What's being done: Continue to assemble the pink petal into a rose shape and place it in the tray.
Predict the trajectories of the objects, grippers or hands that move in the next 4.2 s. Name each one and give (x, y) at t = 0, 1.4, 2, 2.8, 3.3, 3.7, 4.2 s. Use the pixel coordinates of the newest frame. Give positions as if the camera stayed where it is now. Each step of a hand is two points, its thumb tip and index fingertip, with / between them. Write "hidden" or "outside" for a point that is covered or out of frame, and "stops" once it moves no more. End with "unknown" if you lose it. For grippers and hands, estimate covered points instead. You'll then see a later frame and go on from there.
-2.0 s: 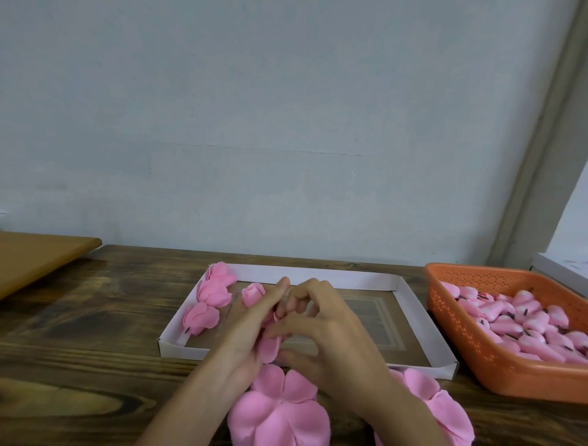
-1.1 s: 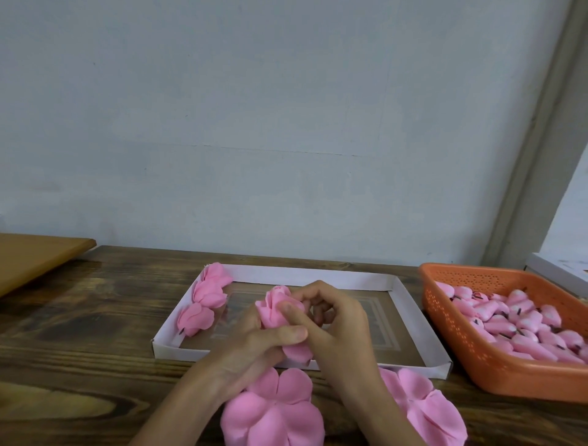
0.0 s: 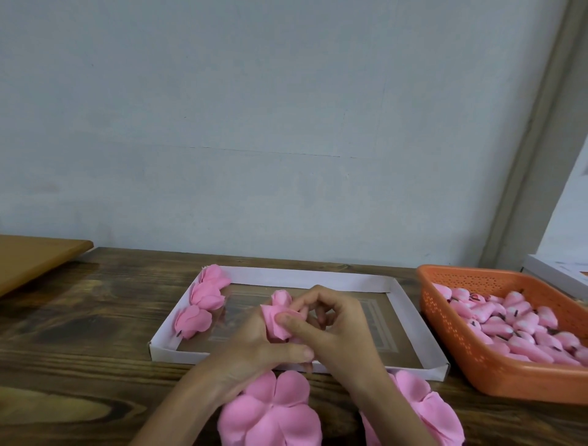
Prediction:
left hand: (315, 349)/(308, 335) (283, 333)/(306, 323) (307, 352)/(305, 331) (300, 335)/(316, 317) (305, 336)/(315, 294) (296, 313)/(310, 298) (303, 327)/(308, 291)
right hand: (277, 319)/(288, 319) (286, 316)/(289, 317) (278, 321)/(297, 292) (297, 311)/(293, 302) (295, 310)/(291, 312) (296, 304)/(303, 319) (292, 303)/(296, 322)

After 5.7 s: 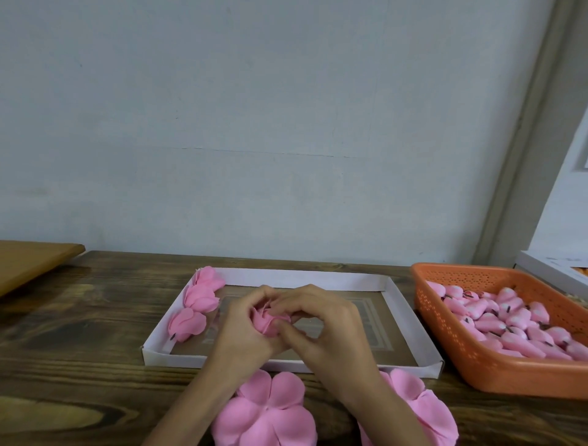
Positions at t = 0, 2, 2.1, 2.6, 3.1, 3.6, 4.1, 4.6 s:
pink foam rose: (266, 320) (261, 312) (264, 312) (265, 311) (255, 311) (253, 312) (251, 313) (258, 321)
left hand: (297, 334)/(290, 307) (287, 335)/(285, 304) (288, 335)/(285, 304) (285, 309)/(279, 320) (281, 312)/(271, 321) (287, 317)/(275, 316) (292, 318)/(277, 324) (289, 319)/(287, 297)
right hand: (280, 322)/(273, 312) (273, 321)/(279, 315) (268, 324)/(277, 318) (268, 327)/(276, 327) (259, 324)/(257, 331) (262, 322)/(265, 315) (266, 320)/(260, 312) (285, 323)/(251, 306)

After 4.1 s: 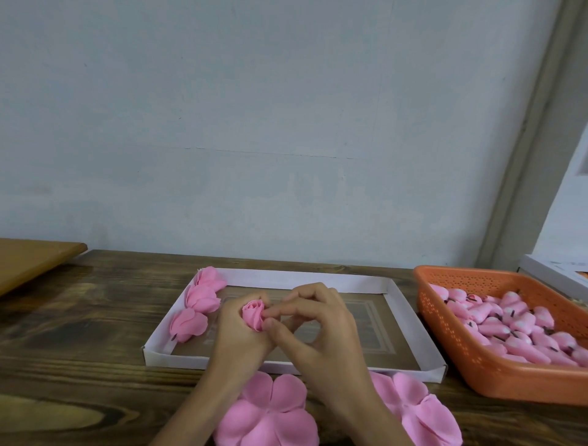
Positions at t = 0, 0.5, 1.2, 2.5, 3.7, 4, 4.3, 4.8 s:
pink foam rose: (254, 315) (261, 322) (229, 302) (223, 300) (229, 303) (230, 303) (239, 307) (241, 307)
pink five-lobed petal sheet: (267, 411) (267, 411) (267, 412) (266, 407) (265, 408) (270, 381) (278, 349) (276, 351)
left hand: (294, 320)/(279, 326) (291, 321)/(289, 299) (269, 297)/(240, 323) (263, 294)/(240, 320) (271, 298)/(249, 316) (275, 295)/(257, 307) (281, 299)/(271, 307) (280, 292)/(273, 297)
right hand: (269, 322)/(263, 314) (287, 325)/(254, 308) (278, 382)/(276, 374) (275, 371)/(273, 368) (264, 377)/(278, 362) (273, 357)/(276, 342) (289, 324)/(290, 315) (274, 325)/(278, 318)

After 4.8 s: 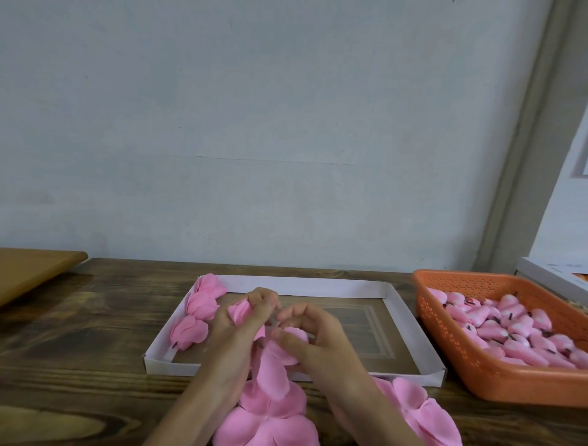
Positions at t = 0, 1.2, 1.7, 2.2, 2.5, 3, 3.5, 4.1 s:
pink foam rose: (241, 314) (253, 319) (257, 317) (246, 315) (237, 312) (255, 315) (276, 311) (304, 294)
pink five-lobed petal sheet: (276, 357) (276, 349) (273, 357) (271, 347) (266, 344) (275, 352) (272, 351) (292, 327)
left hand: (279, 299)/(273, 303) (287, 303)/(291, 291) (297, 306)/(279, 302) (284, 302)/(278, 309) (267, 292)/(266, 309) (284, 299)/(283, 299) (254, 284)/(274, 298) (277, 309)/(278, 301)
right hand: (274, 332)/(278, 324) (280, 313)/(279, 297) (275, 314)/(265, 308) (269, 318)/(270, 296) (275, 326)/(281, 312) (264, 339)/(269, 310) (269, 326)/(277, 306) (295, 312)/(306, 288)

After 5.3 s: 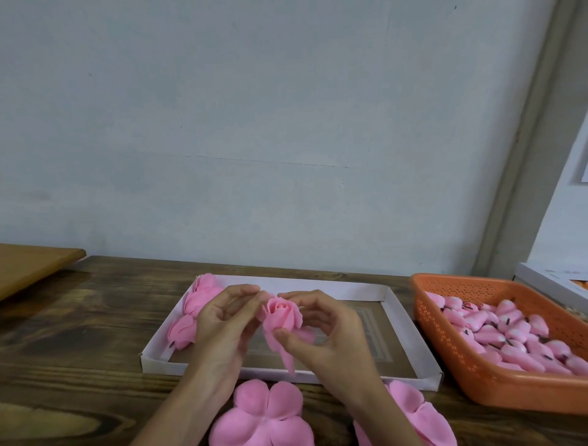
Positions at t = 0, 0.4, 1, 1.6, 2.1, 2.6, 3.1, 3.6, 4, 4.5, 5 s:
pink foam rose: (282, 315) (281, 318) (282, 326) (282, 322) (297, 304) (296, 313) (305, 307) (309, 308) (304, 310) (302, 314) (305, 305)
pink five-lobed petal sheet: (281, 340) (281, 342) (276, 338) (276, 340) (282, 332) (279, 343) (284, 335) (284, 324) (280, 325) (279, 332) (287, 333)
left hand: (264, 302)/(258, 292) (265, 303)/(257, 292) (271, 303)/(261, 290) (278, 303)/(272, 296) (278, 309)/(275, 290) (283, 305)/(278, 299) (282, 302)/(278, 278) (278, 303)/(273, 297) (265, 311)/(263, 312) (285, 305)/(282, 304) (263, 303)/(284, 299)
right hand: (277, 332)/(281, 304) (274, 332)/(279, 308) (277, 338)/(284, 315) (277, 331)/(281, 312) (290, 319)/(295, 294) (284, 328)/(288, 292) (294, 318)/(299, 294) (297, 320)/(302, 298) (292, 322)/(297, 300) (288, 326)/(294, 302) (290, 320)/(301, 285)

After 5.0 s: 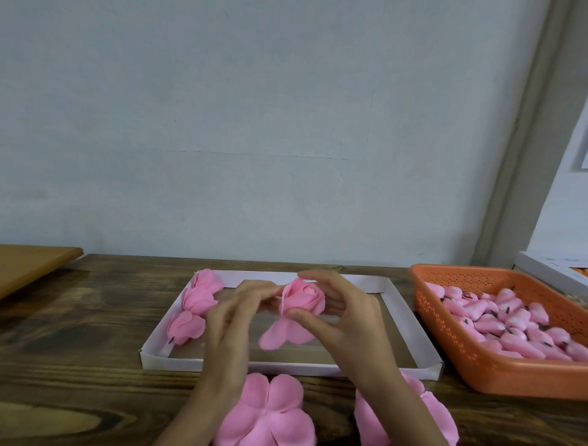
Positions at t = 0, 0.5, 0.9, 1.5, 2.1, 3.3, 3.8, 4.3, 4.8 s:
pink foam rose: (303, 298) (302, 301) (281, 324) (274, 325) (265, 319) (246, 317) (262, 314) (257, 312) (242, 304)
pink five-lobed petal sheet: (286, 326) (287, 330) (279, 370) (278, 371) (272, 360) (259, 348) (268, 328) (279, 340) (262, 333)
left hand: (261, 296)/(283, 292) (287, 318)/(284, 273) (297, 350)/(303, 298) (299, 356)/(296, 309) (293, 336)/(287, 312) (268, 280)/(260, 298) (293, 317)/(293, 292) (284, 326)/(272, 303) (260, 313)/(263, 269)
right hand: (288, 313)/(300, 278) (291, 316)/(304, 290) (276, 336)/(293, 306) (272, 344)/(289, 306) (282, 318)/(263, 306) (249, 343)/(254, 341) (271, 312)/(276, 319) (279, 299)/(279, 306) (269, 333)/(276, 323)

